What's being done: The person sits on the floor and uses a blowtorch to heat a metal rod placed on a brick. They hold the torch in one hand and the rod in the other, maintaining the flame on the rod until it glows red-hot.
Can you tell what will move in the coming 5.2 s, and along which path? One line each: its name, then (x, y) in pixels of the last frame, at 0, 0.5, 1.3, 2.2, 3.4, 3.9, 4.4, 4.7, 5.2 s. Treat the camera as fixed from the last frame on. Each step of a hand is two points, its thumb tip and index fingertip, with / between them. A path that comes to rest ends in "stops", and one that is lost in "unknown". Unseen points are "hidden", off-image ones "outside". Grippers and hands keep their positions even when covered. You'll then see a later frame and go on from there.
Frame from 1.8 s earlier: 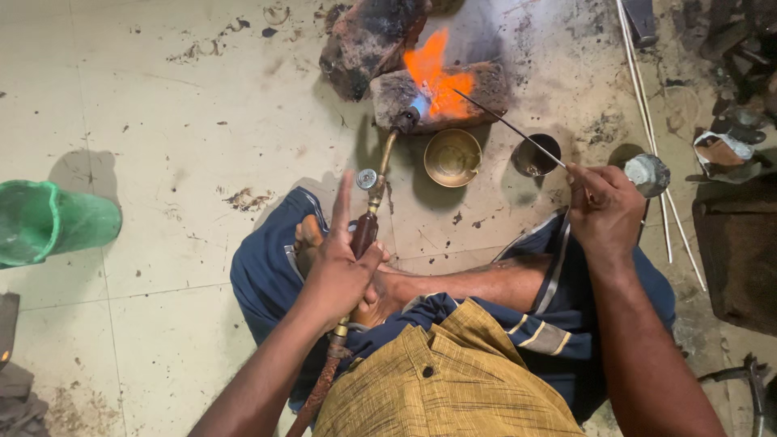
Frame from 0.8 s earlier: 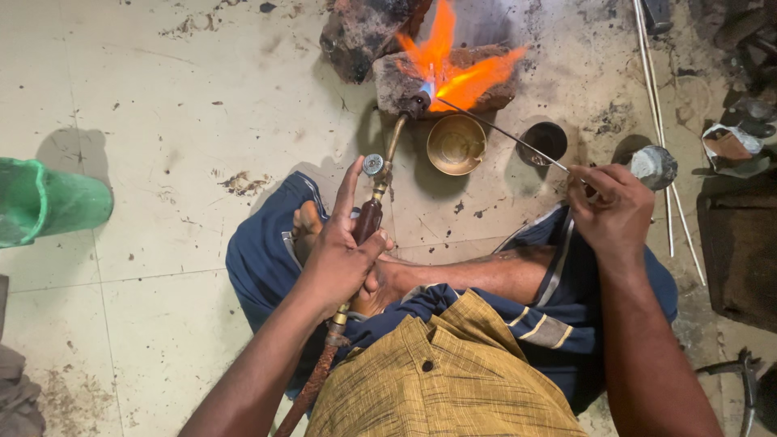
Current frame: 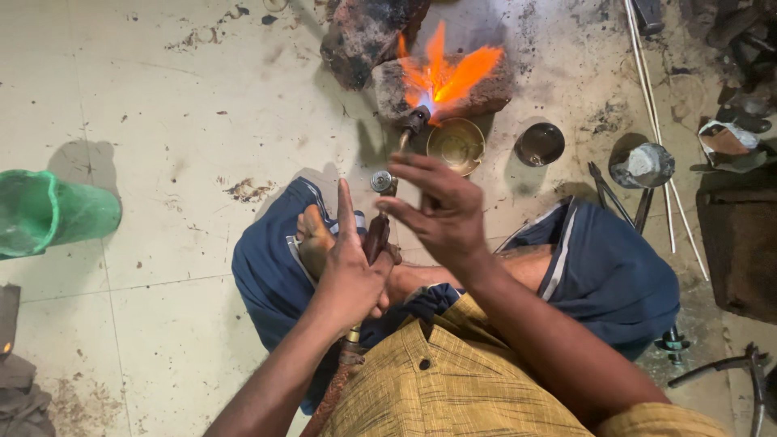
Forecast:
brass blowtorch with brown handle: (386, 204) (385, 203) (386, 202) (381, 206) (371, 206) (376, 206) (373, 206) (369, 206) (367, 205)
long thin metal rod: (447, 142) (362, 127) (358, 129) (456, 251) (437, 256) (437, 256) (433, 251) (446, 227) (543, 123)
small brass bowl: (455, 146) (455, 146) (455, 146) (455, 146) (711, 316) (716, 347) (700, 338) stops
left hand: (391, 254)/(326, 186) (389, 253)/(332, 185) (392, 254)/(334, 184) (386, 256)/(333, 190) (381, 253)/(327, 190) (378, 255)/(330, 186) (378, 254)/(328, 184) (374, 254)/(325, 187) (371, 255)/(320, 183)
right hand: (385, 203)/(392, 173) (369, 199)/(374, 170) (367, 196)/(371, 169) (461, 276)/(458, 258) (699, 345)/(695, 341) (717, 351)/(730, 355) (429, 257)/(436, 229) (447, 242)/(448, 226) (562, 137)/(536, 116)

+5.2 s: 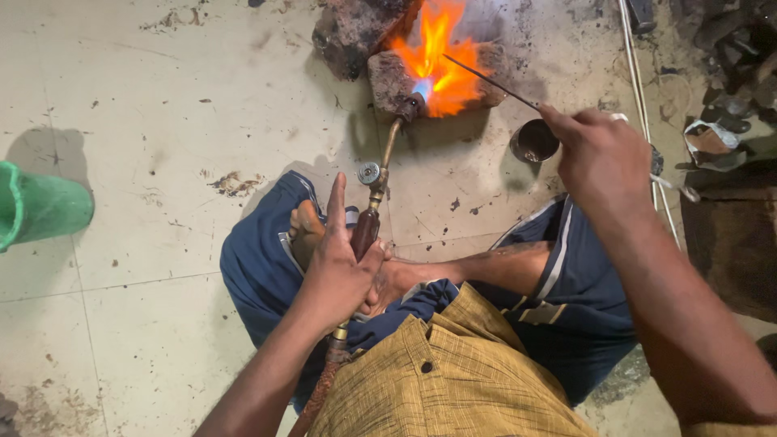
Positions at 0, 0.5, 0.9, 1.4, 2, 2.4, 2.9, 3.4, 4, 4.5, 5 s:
long thin metal rod: (559, 118) (553, 105) (555, 109) (547, 166) (510, 171) (523, 169) (514, 184) (520, 176) (518, 181) (514, 180) (516, 174)
right hand: (568, 132)/(543, 111) (537, 121)/(513, 92) (540, 123)/(522, 96) (535, 173)/(528, 147) (511, 184)/(499, 159) (524, 184)/(513, 156) (516, 197)/(508, 170) (522, 190)/(512, 166) (518, 193)/(511, 169) (516, 194)/(508, 168) (520, 184)/(511, 161)

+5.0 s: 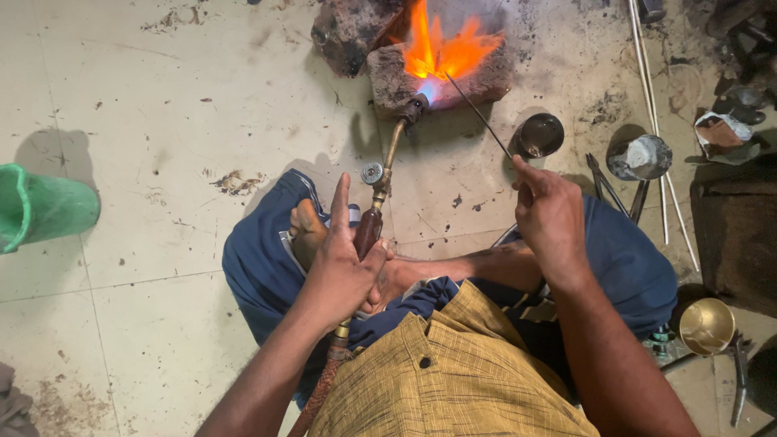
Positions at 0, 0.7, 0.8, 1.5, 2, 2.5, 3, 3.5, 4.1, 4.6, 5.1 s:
long thin metal rod: (518, 170) (520, 173) (519, 173) (522, 146) (393, 132) (389, 129) (384, 131) (519, 169) (484, 191) (484, 190) (500, 171)
right hand: (523, 179)/(514, 156) (522, 187)/(514, 160) (522, 184)/(514, 158) (532, 180)/(526, 141) (376, 195)/(390, 153) (371, 190)/(382, 152) (369, 195)/(377, 149) (516, 195)/(518, 162) (483, 205)/(485, 182) (482, 200)/(483, 177) (499, 183)/(498, 160)

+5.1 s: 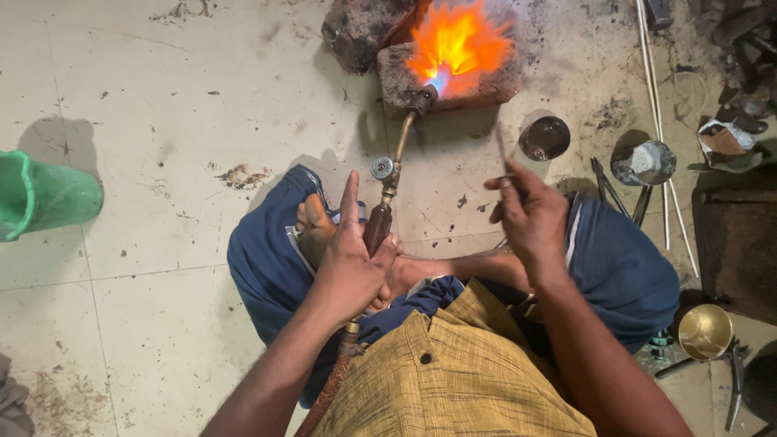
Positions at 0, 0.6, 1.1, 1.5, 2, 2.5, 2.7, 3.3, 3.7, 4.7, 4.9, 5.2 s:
long thin metal rod: (506, 170) (501, 165) (515, 158) (536, 120) (545, 116) (563, 112) (559, 117) (552, 130) (557, 136) (561, 138) (562, 148) (527, 162)
right hand: (505, 182)/(504, 159) (506, 180)/(498, 157) (519, 175)/(515, 151) (545, 136)/(533, 112) (538, 134)/(529, 110) (559, 117)/(553, 101) (555, 116)/(541, 103) (552, 137)/(541, 120) (561, 147)/(550, 124) (567, 143)/(565, 127) (569, 154)/(567, 142) (537, 183)/(532, 160)

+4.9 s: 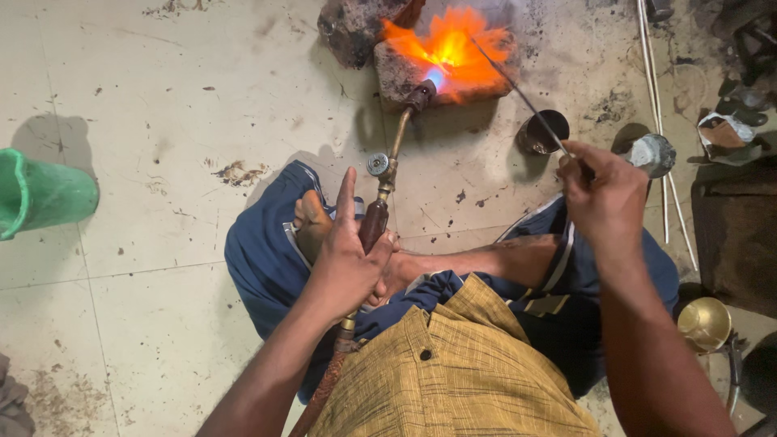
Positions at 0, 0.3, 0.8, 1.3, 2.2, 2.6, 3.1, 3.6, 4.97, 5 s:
long thin metal rod: (561, 147) (527, 161) (530, 163) (536, 157) (528, 174) (525, 166) stops
right hand: (568, 154)/(566, 141) (536, 183)/(531, 159) (533, 180)/(532, 157) (547, 177)/(543, 153) (530, 186)/(527, 161) stops

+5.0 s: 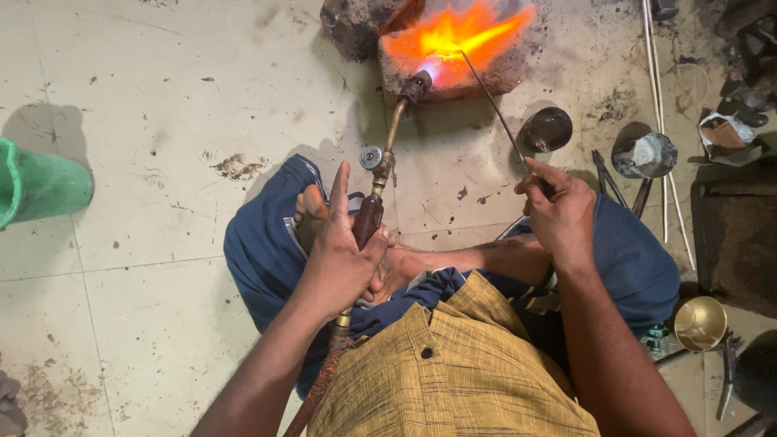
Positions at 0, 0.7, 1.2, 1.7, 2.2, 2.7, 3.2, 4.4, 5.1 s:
long thin metal rod: (524, 164) (525, 163) (525, 163) (525, 162) (527, 160) (531, 157) (542, 152) (540, 144) (554, 121)
right hand: (531, 184)/(527, 158) (531, 181)/(528, 157) (532, 182)/(528, 156) (531, 180)/(527, 156) (533, 177)/(528, 155) (537, 178)/(534, 152) (549, 171)/(549, 148) (549, 159)/(548, 142) (568, 134)/(559, 118)

